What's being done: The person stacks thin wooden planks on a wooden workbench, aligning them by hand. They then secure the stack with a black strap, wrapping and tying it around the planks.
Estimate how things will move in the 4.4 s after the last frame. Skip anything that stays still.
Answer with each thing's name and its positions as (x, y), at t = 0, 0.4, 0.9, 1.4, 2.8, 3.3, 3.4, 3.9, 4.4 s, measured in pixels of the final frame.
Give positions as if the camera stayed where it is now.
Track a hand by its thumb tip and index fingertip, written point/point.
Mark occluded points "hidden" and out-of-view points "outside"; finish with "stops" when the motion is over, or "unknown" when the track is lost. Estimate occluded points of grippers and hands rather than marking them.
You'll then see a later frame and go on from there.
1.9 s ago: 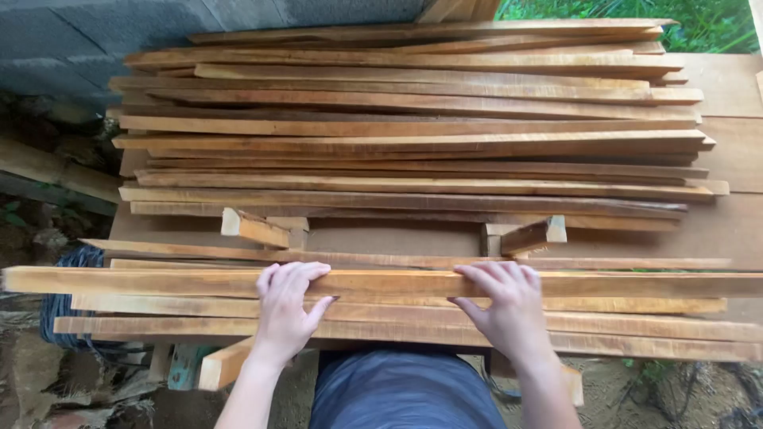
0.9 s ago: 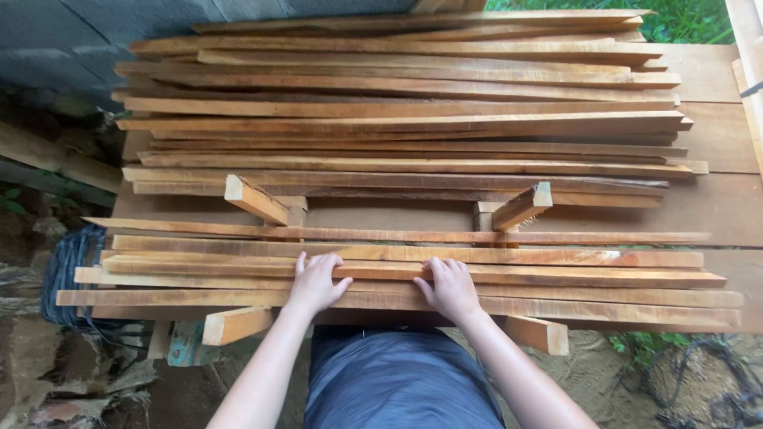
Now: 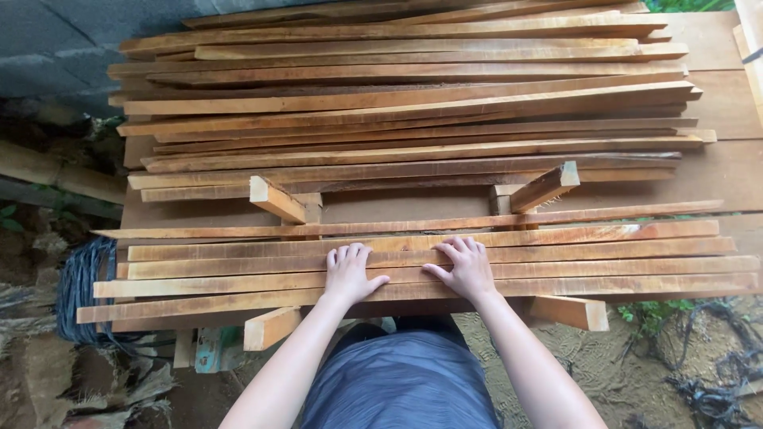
orange-brown wooden plank: (420, 259) (437, 265) (468, 252) (428, 245) (429, 237) stops
left hand: (387, 280)/(367, 248) (390, 280)/(377, 248) (391, 280)/(379, 247) (387, 278)/(378, 251) (411, 308)/(382, 253) (394, 252)/(374, 230) (390, 251)/(372, 232) (391, 263)/(370, 236) (392, 263)/(373, 234)
right hand: (424, 267)/(438, 247) (424, 265)/(439, 249) (425, 265)/(439, 247) (423, 263)/(437, 255) (413, 232)/(432, 223) (420, 242)/(435, 224) stops

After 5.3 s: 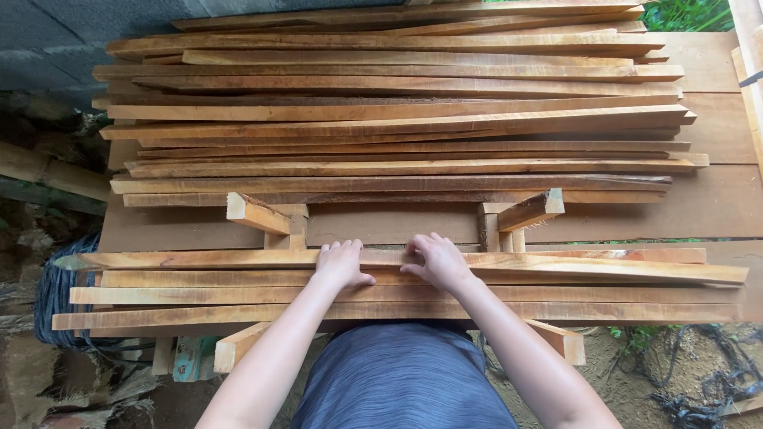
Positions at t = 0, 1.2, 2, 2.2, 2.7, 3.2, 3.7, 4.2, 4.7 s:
left hand: (374, 285)/(355, 250) (370, 285)/(356, 255) (370, 282)/(354, 252) (369, 284)/(353, 251) (370, 282)/(352, 252) (371, 282)/(351, 245) (381, 327)/(363, 258) stops
right hand: (403, 268)/(411, 251) (394, 268)/(407, 251) (386, 269)/(389, 250) (384, 268)/(387, 251) (383, 267)/(389, 252) (380, 264)/(392, 254) (369, 265)/(399, 261) (374, 275)/(398, 270) (372, 263)/(393, 251)

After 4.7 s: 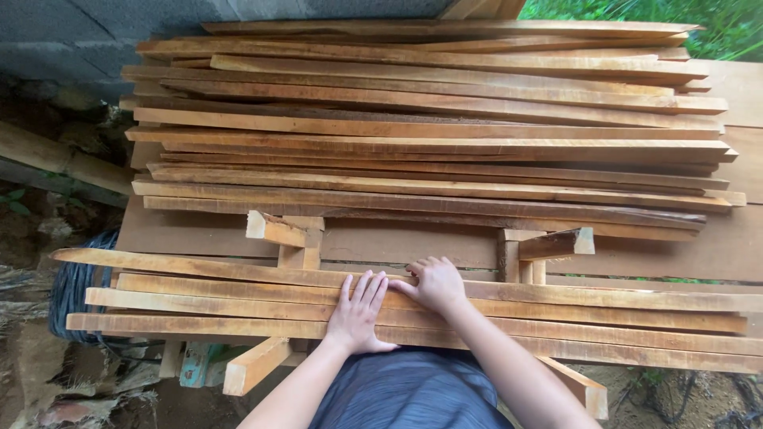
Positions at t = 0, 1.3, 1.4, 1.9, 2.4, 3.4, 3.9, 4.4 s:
orange-brown wooden plank: (411, 302) (411, 302) (411, 302) (418, 300) (421, 292) (426, 281) (425, 279) (401, 268)
pointed wooden plank: (403, 285) (413, 279) (413, 279) (410, 282) (416, 276) (415, 264) (415, 261) (395, 250)
long tan wooden plank: (411, 336) (411, 336) (411, 336) (410, 334) (415, 326) (417, 312) (415, 309) (389, 300)
pale wooden plank: (414, 318) (414, 318) (414, 318) (414, 318) (419, 310) (422, 296) (422, 293) (395, 284)
left hand: (395, 350)/(383, 279) (388, 318)/(374, 287) (358, 318)/(355, 312) (323, 312)/(331, 320) (326, 298)/(333, 301) (421, 331)/(404, 284) (418, 329)/(396, 274) (484, 301)/(449, 256)
right hand: (392, 285)/(413, 272) (467, 318)/(468, 308) (476, 334)/(474, 337) (499, 320)/(486, 326) (503, 308)/(492, 314) (454, 323)/(471, 308) (445, 313)/(475, 275) (647, 297)/(654, 275)

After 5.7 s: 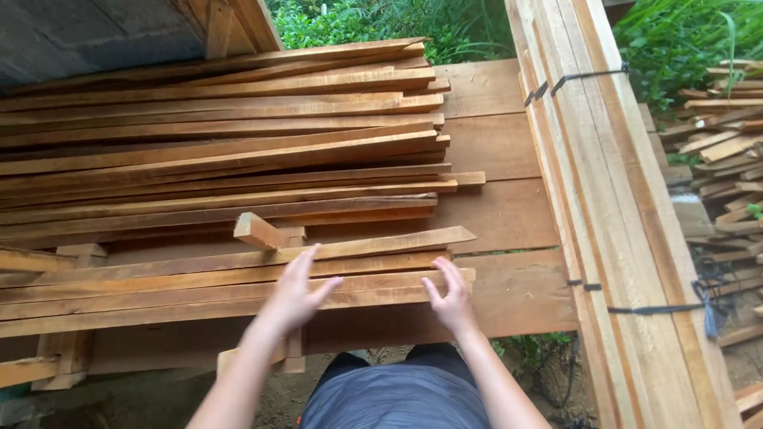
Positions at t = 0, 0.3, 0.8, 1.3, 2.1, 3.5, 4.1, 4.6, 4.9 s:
wooden plank with reddish end: hidden hidden hidden (428, 241) (435, 240) (438, 237) (438, 237) (407, 241) (379, 244)
left hand: (343, 282)/(316, 243) (376, 280)/(337, 253) (374, 284)/(342, 252) (371, 282)/(344, 251) (375, 290)/(349, 255) (370, 307)/(348, 257) (369, 310)/(349, 258) (376, 306)/(340, 255) (378, 299)/(344, 252)
right hand: (425, 281)/(436, 262) (461, 254)/(478, 235) (441, 249)/(461, 234) (429, 248)/(431, 231) (424, 262)/(436, 249) (448, 273)/(461, 265) (458, 246)/(468, 240) (409, 234)/(428, 239) (371, 249)/(395, 246)

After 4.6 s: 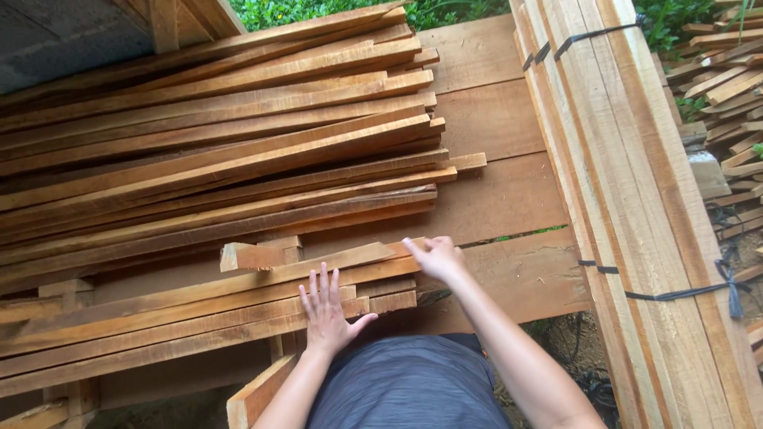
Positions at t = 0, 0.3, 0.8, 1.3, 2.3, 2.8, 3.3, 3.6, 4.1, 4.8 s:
wooden plank with reddish end: (403, 249) (373, 255) (362, 257) (367, 260) (408, 251) stops
left hand: (376, 319)/(332, 271) (377, 312)/(336, 267) (371, 290)/(347, 264) (383, 266)/(363, 259) (407, 267)/(391, 255) (402, 267)/(392, 257) (403, 263)/(393, 252) (401, 263)/(391, 253) (410, 264)/(390, 254) (407, 258)/(391, 252)
right hand: (404, 241)/(426, 240) (365, 262)/(392, 251) (375, 253)/(384, 253) (388, 261)/(395, 260) (438, 235)/(430, 238) (441, 212)/(424, 229) (430, 263)/(423, 266) (428, 264)/(424, 268) (447, 247)/(439, 248) (437, 227)/(426, 240)

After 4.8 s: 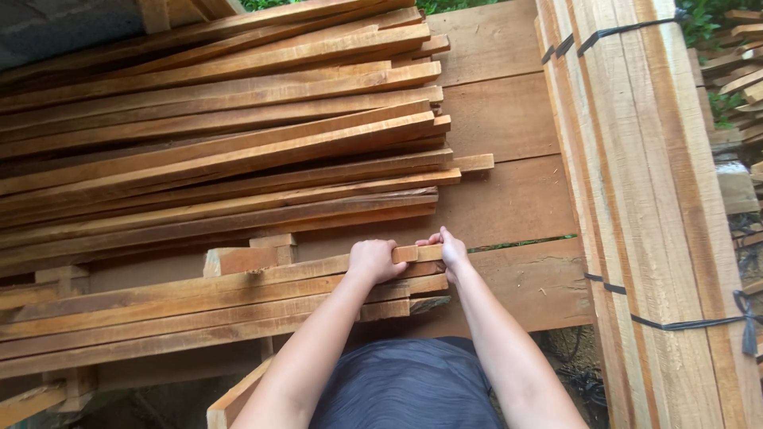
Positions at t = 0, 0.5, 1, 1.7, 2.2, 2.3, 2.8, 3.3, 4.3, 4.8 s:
left hand: (407, 263)/(391, 255) (408, 268)/(395, 255) (407, 266)/(394, 253) (406, 265)/(393, 252) (408, 265)/(397, 233) (413, 280)/(399, 237) (407, 323)/(400, 250) (405, 317)/(396, 249) stops
right hand: (442, 228)/(430, 242) (432, 281)/(442, 261) (432, 282)/(431, 271) (452, 231)/(447, 247) (473, 238)/(444, 243) (471, 249)/(446, 254) (436, 290)/(430, 291) (487, 250)/(464, 258) (453, 245)/(430, 258) (449, 236)/(438, 252)

